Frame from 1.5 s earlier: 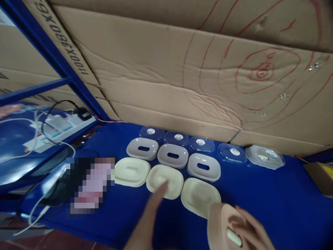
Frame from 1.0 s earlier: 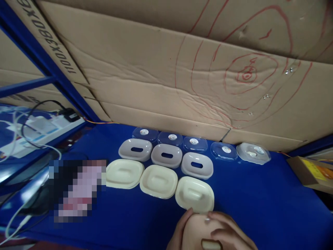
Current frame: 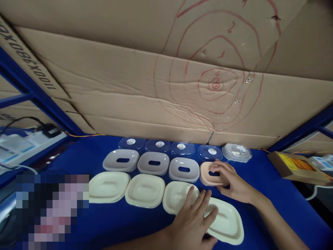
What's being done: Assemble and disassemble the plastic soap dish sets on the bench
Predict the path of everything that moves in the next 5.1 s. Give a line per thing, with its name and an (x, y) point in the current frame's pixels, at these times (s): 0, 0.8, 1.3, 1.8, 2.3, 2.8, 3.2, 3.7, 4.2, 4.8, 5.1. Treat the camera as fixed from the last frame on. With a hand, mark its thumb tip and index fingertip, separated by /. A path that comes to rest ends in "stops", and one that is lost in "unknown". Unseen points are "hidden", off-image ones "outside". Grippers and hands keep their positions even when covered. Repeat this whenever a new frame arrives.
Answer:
cream soap dish base: (224, 219) (220, 209) (226, 203) stops
gray slotted soap tray: (236, 154) (233, 159) (234, 158) (239, 158) (223, 172) (209, 201) (207, 202) (203, 189) (202, 186) (256, 186) (241, 170)
clear soap dish lid: (237, 150) (233, 155) (233, 155) (239, 154) (221, 166) (242, 156) (233, 155) stops
cream soap dish base: hidden hidden hidden hidden hidden (209, 201) (207, 201) (200, 201) (205, 215) (212, 225) (214, 230)
left hand: (218, 241)/(217, 208) (215, 225)/(214, 201) (208, 210)/(204, 182) (202, 193)/(198, 175) (209, 214)/(189, 168) (212, 225)/(192, 175) (210, 219)/(194, 177) (201, 202)/(186, 171) (203, 200)/(187, 171) (204, 216)/(215, 205) (207, 224)/(222, 220)
right hand: (218, 184)/(212, 172) (233, 163)/(235, 152) (231, 163)/(229, 153) (221, 164)/(220, 151) (229, 186)/(225, 161) (240, 165)/(239, 151) (240, 163)/(238, 151) (215, 207)/(203, 181) (211, 212)/(199, 189) (262, 197)/(258, 180) (240, 179)/(235, 167)

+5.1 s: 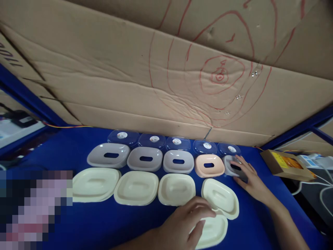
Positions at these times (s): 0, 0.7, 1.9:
cream soap dish base: (221, 197) (217, 197) (236, 190)
cream soap dish base: (209, 229) (204, 225) (213, 198)
left hand: (202, 223)/(218, 219) (201, 206)/(208, 205) (216, 243)/(208, 216)
right hand: (235, 176)/(230, 164) (220, 211)/(213, 188) (239, 199)/(235, 184)

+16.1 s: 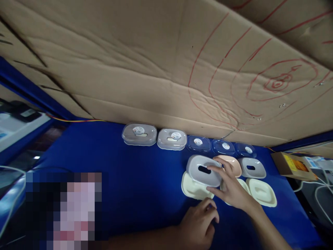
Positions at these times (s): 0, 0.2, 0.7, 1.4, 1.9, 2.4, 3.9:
gray slotted soap tray: (204, 170) (202, 181) (196, 189) (189, 185) (189, 185) (189, 185) (197, 148)
clear soap dish lid: (199, 144) (199, 144) (199, 144) (199, 144) (199, 149) (189, 181) (197, 145)
cream soap dish base: (197, 187) (197, 187) (197, 187) (197, 187) (197, 187) (197, 187) (195, 149)
left hand: (209, 229)/(217, 222) outside/(217, 246) outside/(217, 246) outside/(218, 244) (221, 246)/(215, 238) (221, 245)/(216, 238) (220, 243)/(215, 236)
right hand: (207, 185)/(206, 168) (207, 201)/(205, 178) (206, 205)/(199, 184) (200, 204)/(194, 173) (200, 159)/(199, 145) (202, 197)/(190, 179) (203, 157)/(198, 143)

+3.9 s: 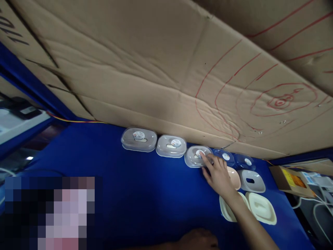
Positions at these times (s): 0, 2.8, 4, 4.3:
peach slotted soap tray: (234, 178) (200, 196) (199, 194) (206, 194)
cream soap dish base: (233, 207) (233, 207) (199, 196) (205, 196)
clear soap dish lid: (224, 157) (224, 157) (199, 193) (206, 193)
right hand: (204, 167)/(200, 152) (209, 202)/(209, 180) (198, 211)/(196, 189) (204, 212)/(202, 187)

